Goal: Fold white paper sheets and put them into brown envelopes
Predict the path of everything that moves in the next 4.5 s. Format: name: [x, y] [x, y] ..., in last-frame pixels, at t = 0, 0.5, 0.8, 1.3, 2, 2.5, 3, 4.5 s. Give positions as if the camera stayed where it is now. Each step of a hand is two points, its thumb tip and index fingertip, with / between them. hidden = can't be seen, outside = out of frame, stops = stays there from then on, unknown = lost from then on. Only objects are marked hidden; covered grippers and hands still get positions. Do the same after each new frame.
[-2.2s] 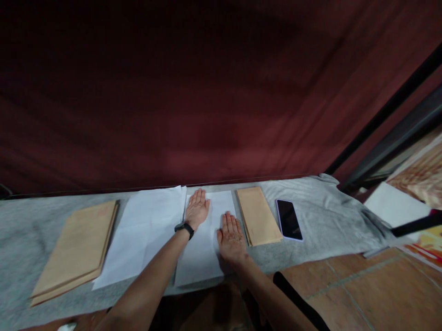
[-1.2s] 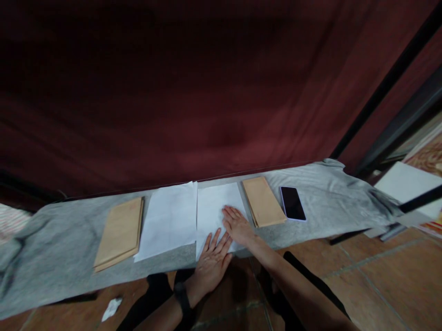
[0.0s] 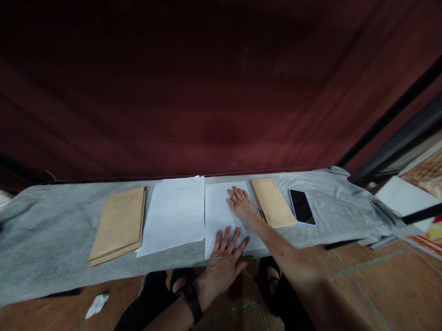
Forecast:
white paper sheet: [230, 217] [230, 217] [231, 221] [235, 223] [231, 209] [237, 200] [230, 211] [230, 215]
left hand: [244, 263]/[249, 240] [229, 255]/[235, 237] [218, 253]/[227, 240] [214, 245]/[219, 241] [216, 221]/[213, 213] [210, 214]/[209, 218] [209, 219]/[209, 216] [229, 193]/[225, 185]
right hand: [230, 201]/[230, 191] [242, 248]/[238, 229] [253, 254]/[245, 237] [265, 241]/[260, 239] [260, 210]/[260, 215] [263, 176]/[262, 171] [240, 230]/[237, 213] [247, 247]/[235, 236]

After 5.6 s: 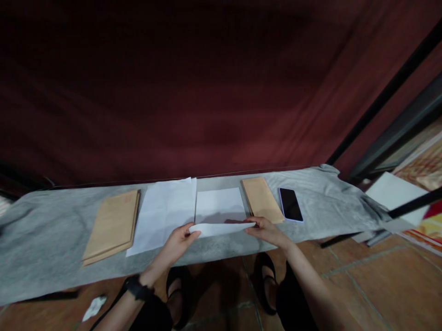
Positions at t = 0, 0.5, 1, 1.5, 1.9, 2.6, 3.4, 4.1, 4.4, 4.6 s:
white paper sheet: [220, 215] [219, 213] [217, 210] [218, 208] [218, 205] stops
left hand: [202, 232]/[200, 237] [200, 215]/[198, 220] [201, 209]/[198, 209] unknown
right hand: [244, 230]/[242, 228] [243, 215]/[244, 221] [239, 210]/[243, 209] [238, 202]/[242, 201] [235, 201]/[240, 191] [226, 207]/[225, 201] [219, 212]/[220, 200] [227, 208]/[229, 198] [231, 208]/[236, 197] [230, 207]/[233, 195]

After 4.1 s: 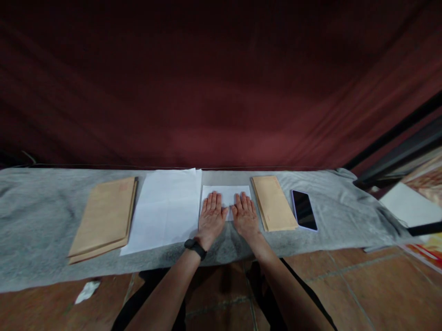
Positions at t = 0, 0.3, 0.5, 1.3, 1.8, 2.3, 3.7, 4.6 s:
left hand: [225, 209]/[220, 196] [220, 212]/[215, 198] [223, 219]/[224, 204] [225, 221]/[225, 206] [225, 221]/[223, 205] [228, 205]/[226, 194] [221, 211]/[217, 197] [221, 222]/[231, 213]
right hand: [235, 208]/[238, 196] [240, 208]/[245, 196] [238, 207]/[242, 194] [225, 194]/[224, 185] [237, 206]/[241, 194] [237, 207]/[242, 194] [235, 210]/[238, 196] [237, 196]/[236, 187]

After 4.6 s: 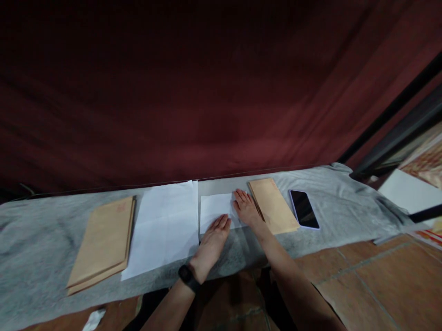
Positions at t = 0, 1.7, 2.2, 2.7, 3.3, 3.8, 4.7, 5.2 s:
white paper sheet: [224, 211] [229, 219] [227, 223] stops
left hand: [222, 232]/[231, 222] [219, 223]/[217, 214] [215, 228]/[211, 213] [234, 215]/[227, 202] [225, 220]/[220, 206] [239, 251]/[238, 230] [229, 255]/[224, 233] [215, 258]/[225, 243]
right hand: [235, 203]/[234, 194] [244, 205]/[240, 199] [223, 230]/[221, 215] [229, 230]/[225, 214] [237, 226]/[238, 210] [240, 226]/[239, 211] [240, 247]/[239, 225] [240, 248]/[240, 225]

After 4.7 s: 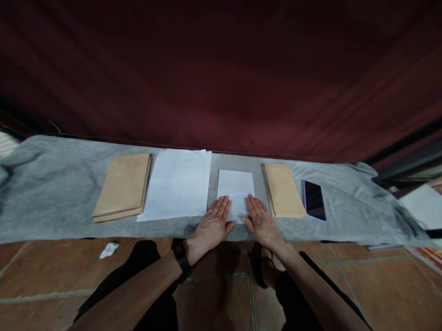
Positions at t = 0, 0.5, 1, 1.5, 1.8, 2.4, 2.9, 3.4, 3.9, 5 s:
white paper sheet: [235, 196] [235, 195] [236, 194] [233, 176] [234, 181] [235, 197] stops
left hand: [233, 223]/[232, 204] [220, 223]/[230, 213] [218, 218]/[229, 210] [220, 191]/[222, 190] [224, 200]/[220, 196] [224, 210]/[222, 206] [228, 209]/[228, 208] [222, 209]/[217, 214] [242, 207]/[236, 190] [237, 184]/[238, 174]
right hand: [244, 219]/[247, 200] [245, 220]/[248, 200] [245, 222]/[246, 202] [263, 196]/[269, 184] [256, 194]/[254, 194] [260, 185]/[260, 177] [240, 201]/[239, 187] [236, 208]/[235, 194] [240, 205]/[240, 191] [240, 194]/[243, 182]

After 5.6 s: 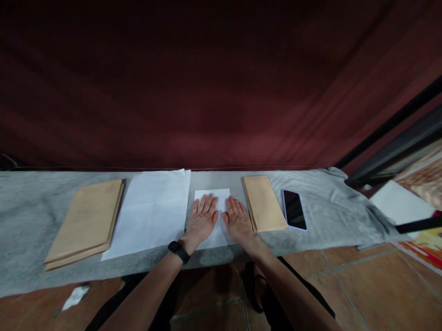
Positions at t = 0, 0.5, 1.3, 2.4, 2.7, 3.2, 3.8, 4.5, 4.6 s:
white paper sheet: [213, 217] [212, 217] [212, 217] [213, 214] [213, 211] [214, 207] [207, 207] [211, 214] [210, 214]
left hand: [216, 213]/[217, 199] [219, 234]/[219, 216] [210, 250]/[211, 228] [198, 228]/[198, 229] [199, 216]/[195, 221] [201, 216]/[196, 218] [190, 201]/[188, 199] [197, 212]/[194, 195] [196, 212]/[194, 196]
right hand: [225, 215]/[227, 200] [226, 216]/[229, 201] [228, 225]/[227, 210] [232, 223]/[235, 231] [232, 215]/[233, 223] [232, 209]/[231, 213] [229, 206]/[228, 209] [224, 222]/[220, 211] [214, 242]/[211, 221]

